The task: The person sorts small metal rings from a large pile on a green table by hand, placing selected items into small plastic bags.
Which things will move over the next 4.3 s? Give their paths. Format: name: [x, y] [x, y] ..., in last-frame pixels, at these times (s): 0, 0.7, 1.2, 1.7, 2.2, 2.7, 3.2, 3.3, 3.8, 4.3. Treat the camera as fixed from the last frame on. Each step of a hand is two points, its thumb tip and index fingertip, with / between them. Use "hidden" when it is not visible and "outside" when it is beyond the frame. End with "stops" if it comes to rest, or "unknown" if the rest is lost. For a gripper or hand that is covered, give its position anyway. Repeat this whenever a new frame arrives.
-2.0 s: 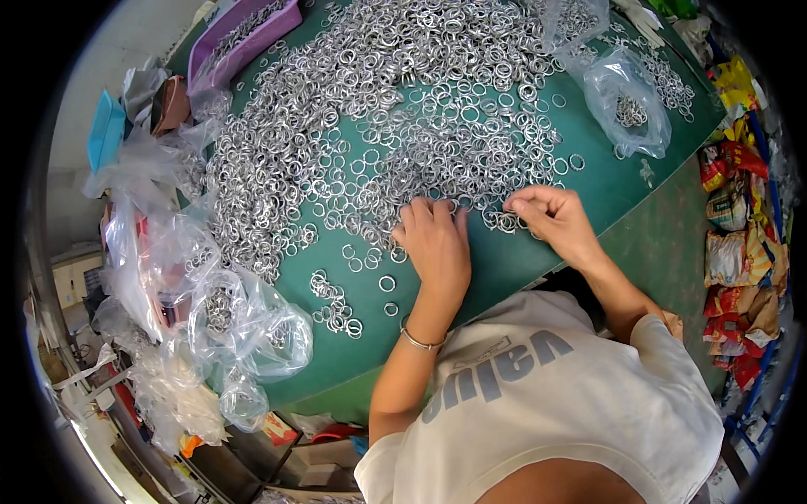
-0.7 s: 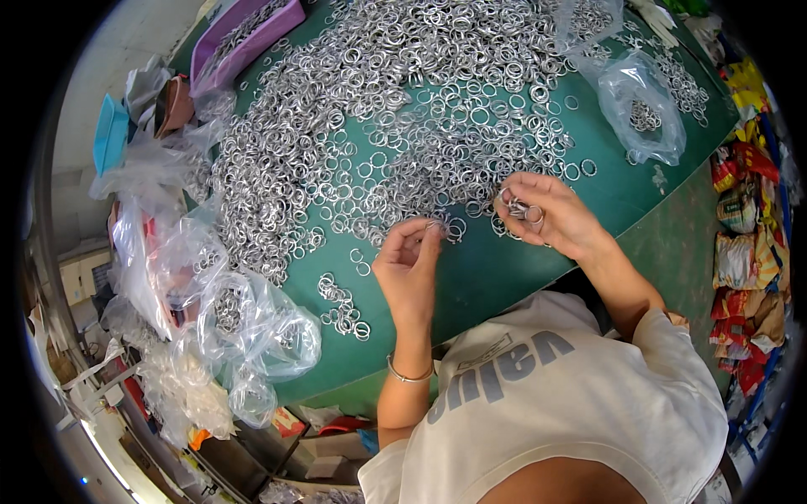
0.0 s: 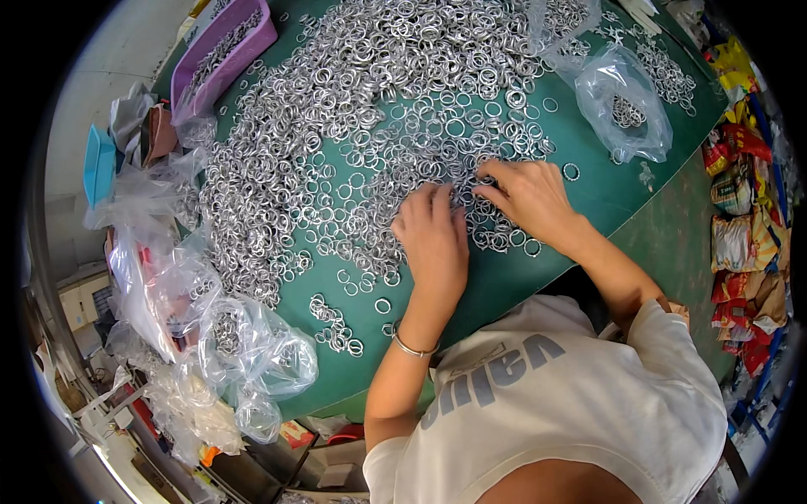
handful of silver rings: [512, 212] [522, 200] [541, 200] [555, 191] [553, 171] [551, 152] [571, 151] [567, 156] [511, 201] [514, 207]
small bunch of silver rings: hidden hidden hidden hidden [437, 212] [423, 216] [409, 221] [409, 222] [450, 198] [454, 204]
left hand: [459, 212]/[449, 184] [479, 201]/[477, 183] [435, 223]/[435, 207] [467, 201]/[462, 190] [441, 205]/[442, 186] [466, 186]/[459, 167] [420, 196]/[418, 184] [424, 198]/[422, 182] [436, 199]/[445, 193] [438, 208]/[445, 197]
right hand: [479, 189]/[483, 173] [493, 203]/[495, 207] [532, 171]/[525, 187] [553, 167]/[541, 167] [501, 160]/[504, 152] [555, 130]/[542, 126] [545, 129]/[531, 144] [533, 146]/[519, 154] [481, 201]/[478, 201] [482, 205]/[476, 195]

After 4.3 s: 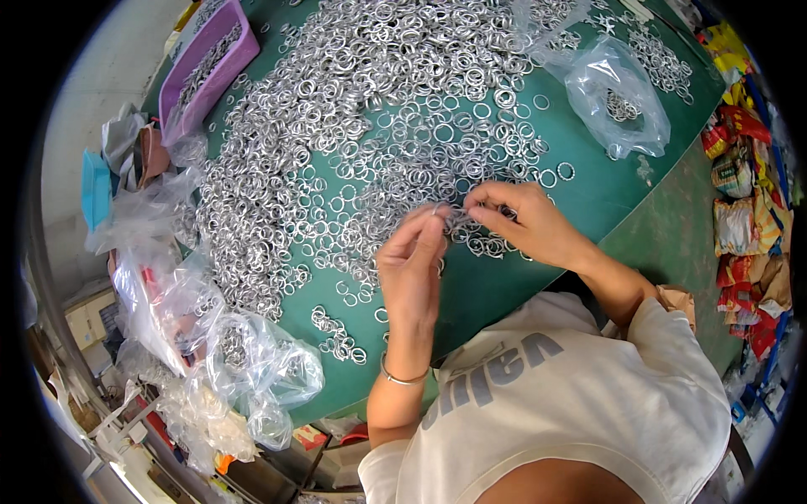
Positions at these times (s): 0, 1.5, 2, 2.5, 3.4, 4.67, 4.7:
handful of silver rings: [507, 212] [578, 161] [586, 172] [570, 192] [541, 175] [552, 177] [550, 177]
small bunch of silver rings: [445, 213] hidden hidden hidden [451, 238] [448, 244] [448, 247]
left hand: [429, 218]/[436, 207] [497, 180]/[494, 165] [486, 153]/[484, 140] [478, 227]/[474, 206] [466, 220]/[466, 212] [450, 212]/[459, 206] [446, 212]/[456, 208]
right hand: [475, 212]/[468, 201] [552, 152]/[553, 159] [570, 138]/[558, 151] [542, 191]/[542, 184] [512, 174]/[510, 169] [522, 165]/[509, 171] [516, 168]/[506, 170]

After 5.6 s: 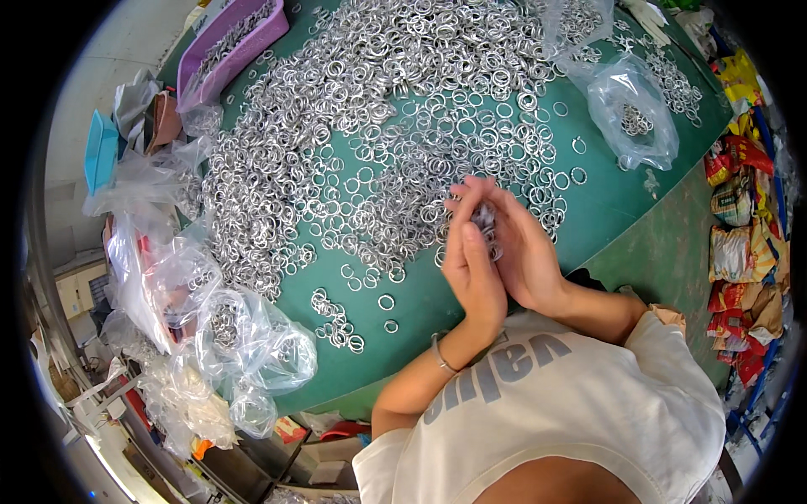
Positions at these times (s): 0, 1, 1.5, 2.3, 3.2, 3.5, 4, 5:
clear plastic bag of rings: [577, 23] [577, 23] outside outside outside outside outside outside
handful of silver rings: [485, 224] hidden hidden hidden [570, 33] [599, 49] [591, 61] [582, 42]
left hand: [467, 227]/[471, 185] [407, 243]/[389, 212] [440, 221]/[431, 192] [550, 29]/[545, 29] [531, 36]/[531, 36] [532, 36]/[534, 36] [534, 38]/[537, 38] [551, 40]/[551, 37]
right hand: [511, 193]/[470, 183] outside [573, 5]/outside [542, 16]/[561, 15] [554, 9]/[550, 14] [590, 25]/[590, 33] [579, 67]/[583, 60] [567, 38]/[570, 41]

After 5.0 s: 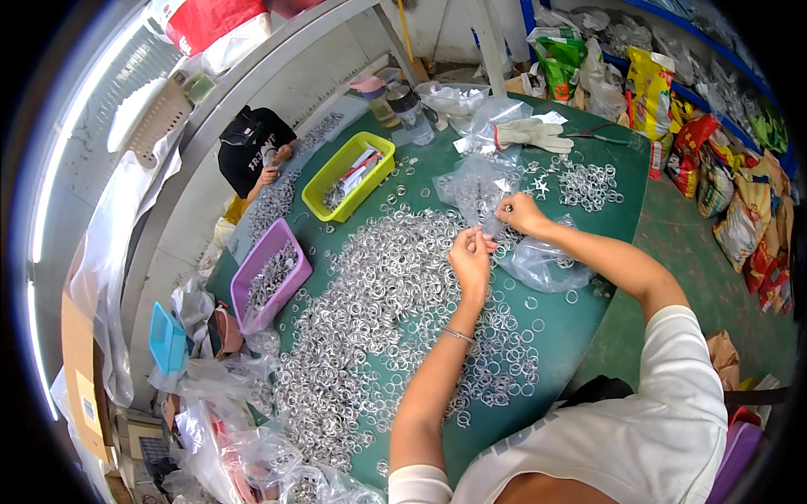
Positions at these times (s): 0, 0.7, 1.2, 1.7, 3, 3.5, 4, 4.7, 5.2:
clear plastic bag of rings: [480, 189] [464, 190] [475, 181] [454, 187] [472, 192] [475, 184] [480, 196] stops
bluish clear plastic bag of rings: [546, 263] [546, 263] [546, 263] [546, 263] [546, 263] [546, 263] [542, 257] [540, 246] [540, 246]
left hand: [481, 232]/[481, 228] [461, 206]/[433, 215] [444, 192]/[443, 180] [420, 184]/[429, 183] [456, 202]/[449, 203] [461, 202]/[471, 188] [562, 304]/[562, 285] [485, 378]/[484, 359] [495, 425]/[492, 411]
right hand: [495, 215]/[499, 214] [474, 210]/[485, 181] [497, 168]/[500, 174] [484, 157]/[478, 161] [498, 218]/[496, 205] [494, 208]/[492, 190] [571, 245]/[560, 228] [537, 350]/[531, 342] [528, 342]/[526, 337]

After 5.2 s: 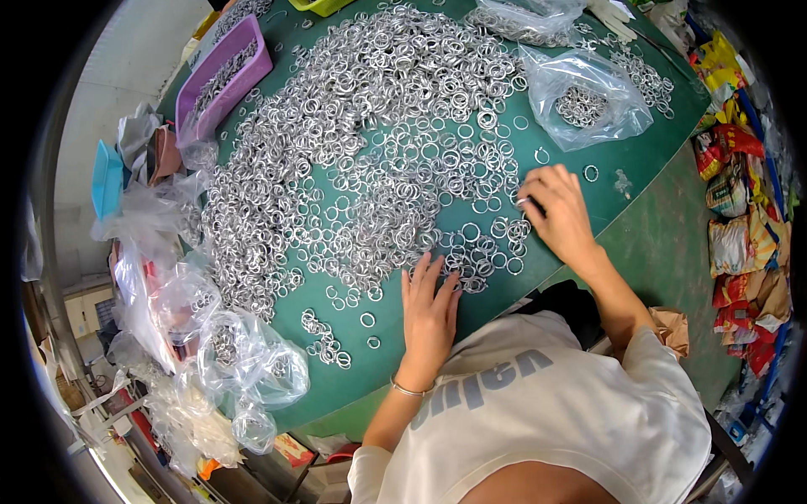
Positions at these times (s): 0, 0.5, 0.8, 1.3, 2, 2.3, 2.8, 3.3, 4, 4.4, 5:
handful of silver rings: hidden hidden [544, 167] hidden hidden hidden [499, 173] [492, 180] [487, 165] [482, 184] [473, 224]
left hand: [454, 293]/[457, 274] [442, 278]/[452, 254] [449, 277]/[455, 250] [448, 232]/[435, 197] [377, 265]/[375, 245] [445, 214]/[436, 202] [436, 224]/[426, 212] [416, 229]/[419, 219] [443, 219]/[437, 212] [415, 220]/[421, 206] [430, 256]/[422, 246]
right hand: [526, 202]/[527, 195] [502, 209]/[508, 194] [552, 163]/[535, 157] [497, 225]/[496, 203] [480, 181]/[471, 167] [466, 176]/[462, 172] [484, 159]/[484, 164] [470, 193]/[473, 188] [478, 154]/[475, 161] [454, 168]/[464, 179] [456, 232]/[459, 227]

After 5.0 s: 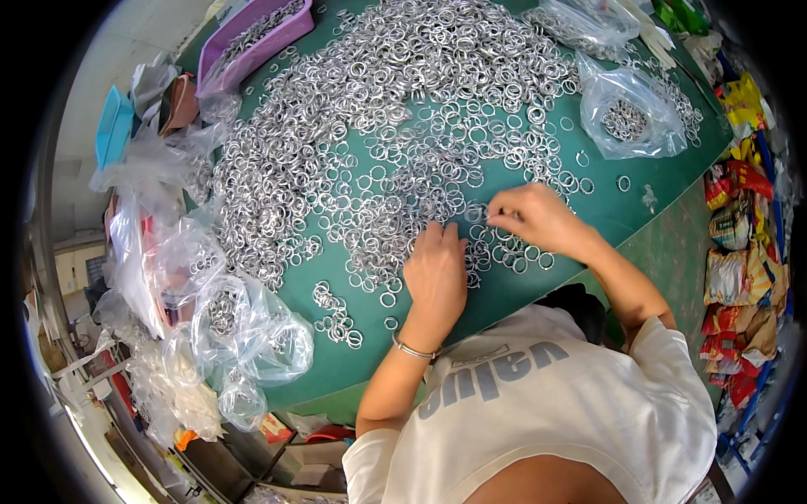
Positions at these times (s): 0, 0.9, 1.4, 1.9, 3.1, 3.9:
handful of silver rings: [509, 214] hidden hidden [487, 195] [451, 251] [435, 280]
left hand: [462, 240]/[456, 229] [409, 248]/[395, 231] [361, 272]/[355, 261] [430, 254]/[422, 249] [404, 280]/[389, 279] [384, 294]/[397, 290]
right hand: [492, 219]/[495, 215] [470, 205]/[480, 196] [466, 210]/[461, 193] [461, 198]/[461, 210] [425, 265]/[432, 255] [407, 296]/[407, 283]

